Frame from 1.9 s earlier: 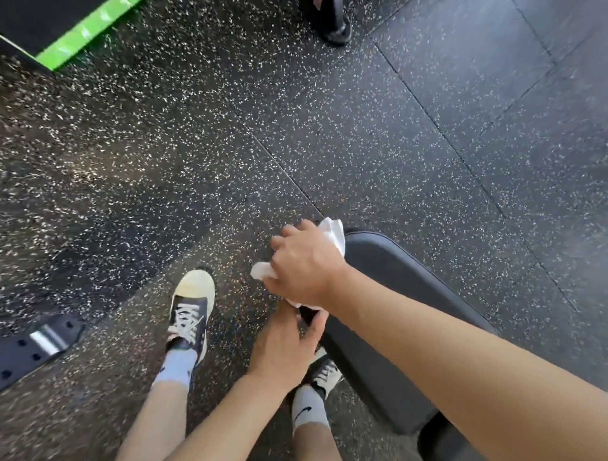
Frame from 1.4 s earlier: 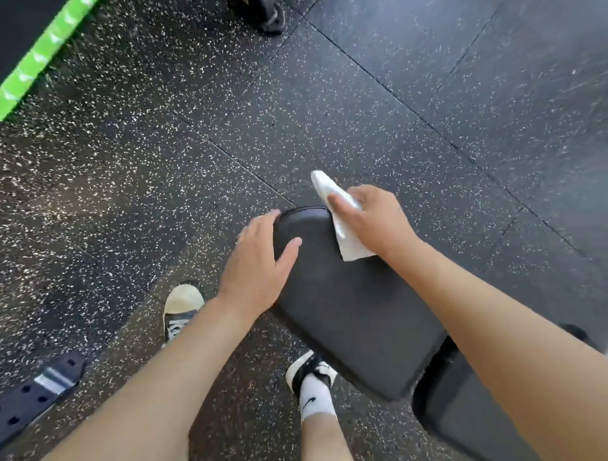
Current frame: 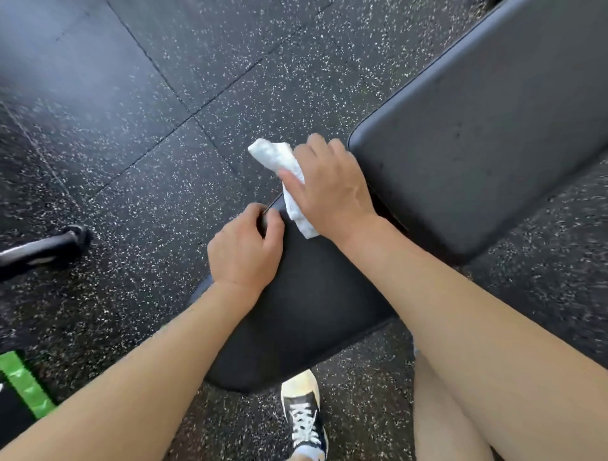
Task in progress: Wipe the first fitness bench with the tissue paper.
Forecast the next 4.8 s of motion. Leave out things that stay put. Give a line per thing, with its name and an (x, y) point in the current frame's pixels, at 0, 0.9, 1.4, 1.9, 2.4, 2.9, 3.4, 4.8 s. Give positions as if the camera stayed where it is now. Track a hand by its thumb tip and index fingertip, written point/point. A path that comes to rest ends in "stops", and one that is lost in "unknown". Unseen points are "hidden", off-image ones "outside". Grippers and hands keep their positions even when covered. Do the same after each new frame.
white tissue paper: (293, 181) (329, 198) (390, 272) (378, 321) (409, 317) (332, 357) (393, 271) (326, 195)
left hand: (269, 210)/(267, 220) (300, 257)/(303, 211) (299, 258)/(308, 213) (300, 260)/(309, 218) (300, 259)/(309, 216) (298, 258)/(309, 216) (295, 256)/(306, 215) (300, 261)/(290, 204)
right hand: (284, 168)/(304, 162) (321, 184)/(337, 172) (392, 263)/(403, 275) (382, 319)/(390, 332) (418, 311)/(414, 322) (336, 350)/(348, 356) (397, 272)/(409, 273) (322, 189)/(336, 184)

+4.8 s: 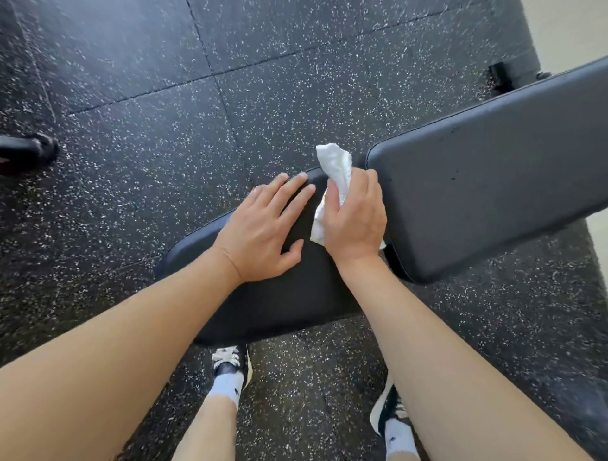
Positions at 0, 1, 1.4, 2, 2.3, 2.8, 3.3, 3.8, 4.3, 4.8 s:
white tissue paper: (337, 190) (404, 228) (375, 144) (421, 140) (381, 207) (398, 148) (445, 181) (450, 241) (389, 229) (453, 267)
left hand: (297, 239)/(304, 187) (332, 200)/(330, 170) (332, 202)/(329, 172) (332, 202)/(328, 172) (332, 202)/(327, 172) (332, 202)/(328, 172) (331, 201)/(328, 172) (333, 201)/(330, 172) (340, 204)/(328, 175) (415, 160)/(399, 129)
right hand: (336, 183)/(348, 184) (395, 211)/(406, 215) (365, 125)/(380, 125) (413, 121)/(423, 125) (371, 198)/(382, 191) (391, 131)/(401, 133) (440, 162)/(442, 161) (447, 230)/(448, 224) (385, 220)/(394, 214) (450, 256)/(456, 251)

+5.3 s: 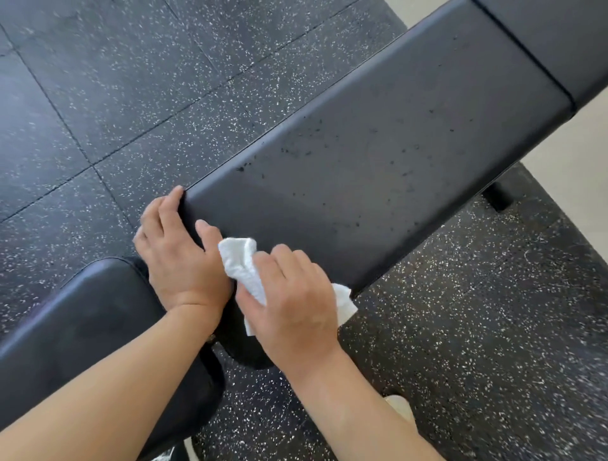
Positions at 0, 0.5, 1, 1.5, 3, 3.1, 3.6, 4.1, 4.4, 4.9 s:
white tissue paper: (258, 283) (294, 237) (273, 216) (236, 170) (258, 180) (236, 172) (332, 252) (247, 130) (256, 224) (349, 187)
left hand: (199, 224)/(177, 191) (198, 223)/(175, 192) (199, 224)/(175, 192) (198, 224)/(175, 192) (197, 224)/(175, 192) (198, 223)/(176, 191) (199, 223)/(173, 194) (199, 224)/(178, 195) (196, 223)/(175, 196) (218, 163)/(225, 176)
right hand: (252, 273)/(265, 268) (287, 221)/(298, 221) (266, 198)/(277, 201) (228, 150)/(240, 153) (235, 163)/(266, 168) (211, 156)/(243, 160) (311, 232)/(343, 243) (225, 118)/(253, 125) (236, 206)/(266, 215) (334, 170)/(361, 180)

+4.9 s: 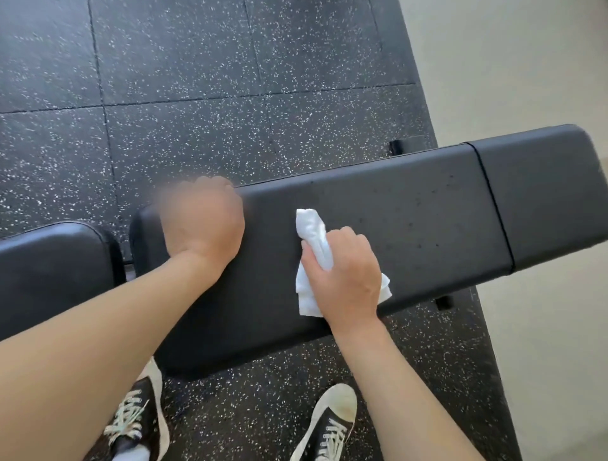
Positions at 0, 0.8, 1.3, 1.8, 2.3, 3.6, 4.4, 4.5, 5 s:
white tissue paper: (321, 259) (288, 201) (299, 193) (336, 302) (270, 212) (344, 266) (328, 252) (366, 230) (301, 247)
right hand: (316, 240)/(333, 260) (282, 185)/(298, 198) (293, 177)/(307, 190) (330, 288)/(343, 299) (260, 201)/(279, 206) (342, 246)/(353, 260) (325, 234)/(340, 249) (364, 208)/(375, 230) (299, 232)/(310, 240)

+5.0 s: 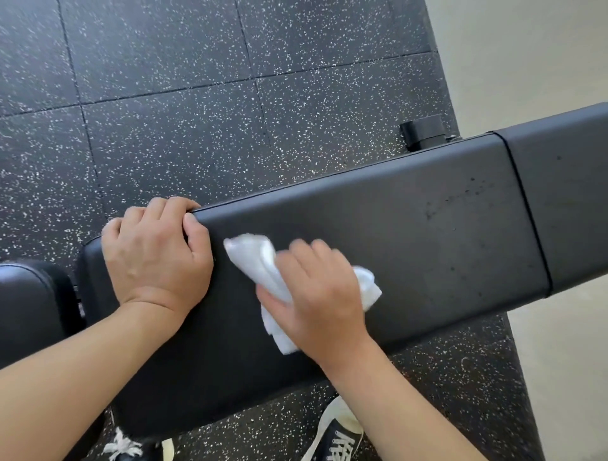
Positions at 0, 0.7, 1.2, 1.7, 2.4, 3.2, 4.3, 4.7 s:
white tissue paper: (278, 283) (257, 229) (337, 218) (389, 313) (489, 300) (408, 297) (371, 150) (447, 296)
left hand: (184, 215)/(188, 212) (185, 215)/(190, 212) (183, 216)/(186, 212) (230, 239)/(260, 199) (349, 175)/(325, 183) (347, 174)/(330, 187) (344, 175)/(330, 185) (341, 176)/(330, 181)
right hand: (275, 265)/(290, 273) (250, 210)/(269, 221) (331, 199)/(347, 218) (393, 289)/(401, 308) (492, 282)/(505, 304) (403, 285)/(421, 289) (362, 128)/(376, 140) (445, 272)/(461, 299)

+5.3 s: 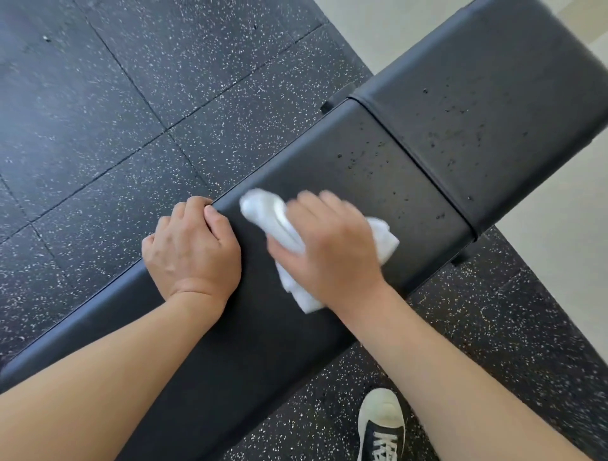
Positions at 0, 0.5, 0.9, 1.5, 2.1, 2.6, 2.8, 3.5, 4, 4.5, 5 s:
white tissue paper: (293, 242) (248, 169) (345, 290) (249, 179) (425, 246) (357, 173) (299, 116) (394, 186) (364, 168) (349, 167) (366, 220)
left hand: (206, 211)/(210, 214) (206, 209)/(208, 213) (206, 212)/(209, 218) (207, 212)/(214, 219) (263, 173)/(259, 171) (251, 159)/(262, 184) (251, 159)/(261, 182) (255, 158)/(265, 173) (255, 155)/(265, 171) (254, 157)/(260, 172) (253, 157)/(259, 179)
right hand: (284, 220)/(300, 228) (227, 157)/(245, 149) (336, 270)/(355, 280) (234, 168)/(255, 173) (411, 230)/(439, 242) (342, 160)/(365, 162) (278, 103)/(302, 102) (383, 162)/(399, 179) (355, 146)/(373, 158) (335, 152)/(354, 154) (353, 209)/(374, 210)

